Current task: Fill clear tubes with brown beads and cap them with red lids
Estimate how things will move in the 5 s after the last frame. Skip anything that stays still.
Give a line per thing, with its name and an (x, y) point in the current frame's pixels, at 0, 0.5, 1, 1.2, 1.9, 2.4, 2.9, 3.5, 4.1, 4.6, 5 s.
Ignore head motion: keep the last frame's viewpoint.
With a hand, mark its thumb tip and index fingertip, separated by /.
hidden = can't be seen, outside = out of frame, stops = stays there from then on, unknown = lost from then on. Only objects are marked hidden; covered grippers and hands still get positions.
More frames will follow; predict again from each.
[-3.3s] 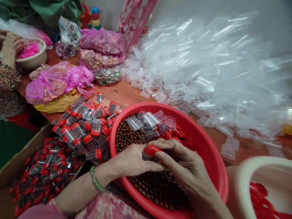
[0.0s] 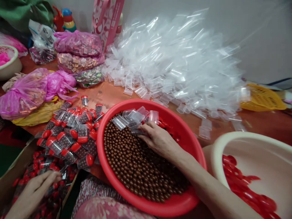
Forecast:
clear plastic tube: (137, 130) (142, 144) (143, 147) (146, 150) (145, 154) (150, 160) (138, 146) (142, 153) (127, 143) (134, 148) (134, 150)
red lid: hidden hidden hidden hidden hidden hidden (166, 138) (165, 138) (150, 153) (148, 162) (152, 166)
right hand: (139, 134)/(137, 132) (149, 145)/(145, 148) (146, 148)/(145, 151) (152, 149)/(150, 154) (145, 159)/(148, 161) (139, 149)/(139, 154) (164, 142)/(161, 140) (162, 140)/(160, 137) (147, 157)/(142, 146) (143, 174)/(145, 176) (141, 163)/(147, 152)

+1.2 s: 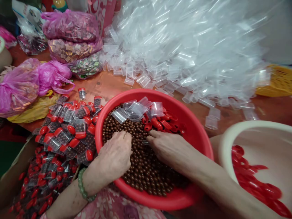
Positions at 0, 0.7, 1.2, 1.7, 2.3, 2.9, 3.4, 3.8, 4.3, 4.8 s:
clear plastic tube: (146, 143) (146, 147) (151, 155) (137, 141) (140, 150) (125, 139) (133, 144) (133, 146) (134, 148) (138, 153)
red lid: hidden hidden hidden (168, 131) (167, 131) (151, 148) (148, 158) (154, 163) (153, 166) (167, 149)
left hand: (126, 149)/(132, 144) (133, 153)/(135, 147) (143, 156)/(152, 153) (142, 146)/(146, 140) (152, 154)/(152, 150) (139, 137)/(135, 137) (150, 149)/(142, 146) (153, 155)/(146, 150) (153, 162)/(144, 152) (159, 164)/(149, 158)
right hand: (153, 142)/(150, 147) (145, 152)/(148, 155) (139, 143)/(140, 148) (166, 135)/(163, 133) (164, 133)/(162, 130) (147, 153)/(142, 141) (143, 171)/(145, 173) (141, 160)/(148, 147) (141, 164)/(142, 158) (165, 153)/(157, 134)

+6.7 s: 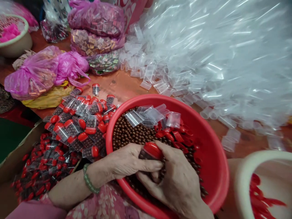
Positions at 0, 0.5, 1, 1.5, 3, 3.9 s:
clear plastic tube: (147, 158) (144, 164) hidden hidden hidden hidden
clear plastic tube: (148, 123) (148, 123) (148, 123) (147, 119) hidden (152, 160)
left hand: (176, 167)/(157, 174) (153, 137)/(150, 163) unknown
right hand: (139, 162)/(149, 141) (135, 159)/(149, 143) (143, 176)/(143, 150) (147, 124)/(145, 124) (145, 154)/(134, 151) (173, 173)/(154, 153)

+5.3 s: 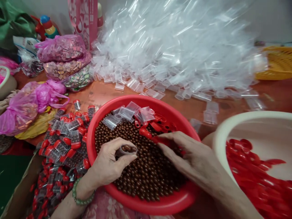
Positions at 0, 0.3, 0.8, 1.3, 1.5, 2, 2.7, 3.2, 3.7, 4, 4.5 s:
clear plastic tube: (126, 150) (129, 155) (120, 155) (118, 155) (118, 157) (114, 155) (112, 155) (118, 165) (119, 163) stops
red lid: (151, 136) (147, 153) (146, 154) (147, 163) (145, 155) (131, 160) (134, 161) (137, 147) (129, 148) (121, 155) (122, 158)
left hand: (136, 155)/(138, 151) (139, 159)/(142, 153) (138, 163)/(136, 157) (136, 166)/(134, 158) (137, 164)/(136, 161) (134, 161)/(129, 162) (129, 162)/(128, 158) (137, 181)/(134, 176) (141, 178)/(133, 174) (141, 172)/(133, 173) (142, 176)/(132, 176)
right hand: (159, 144)/(156, 139) (146, 157)/(140, 151) (152, 155)/(150, 147) (154, 167)/(148, 160) (151, 159)/(150, 154) (133, 166)/(127, 160) (128, 164)/(124, 152) (135, 152)/(135, 143) (131, 152)/(126, 143) (124, 158)/(117, 155) (125, 161)/(119, 159)

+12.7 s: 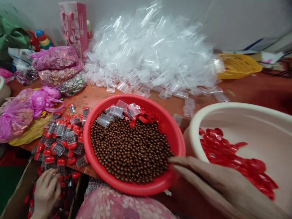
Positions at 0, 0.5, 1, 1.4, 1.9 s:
clear plastic tube: (134, 109) (134, 109) (134, 112) (135, 115) (135, 129)
left hand: (57, 177)/(61, 175) (105, 134)/(110, 124) (101, 134)/(113, 122) (104, 131)/(109, 124) (106, 136)/(107, 140)
right hand: (177, 171)/(168, 167) (140, 121)/(139, 119) (131, 114)/(136, 111) (131, 120)/(134, 112) (133, 131)/(138, 133)

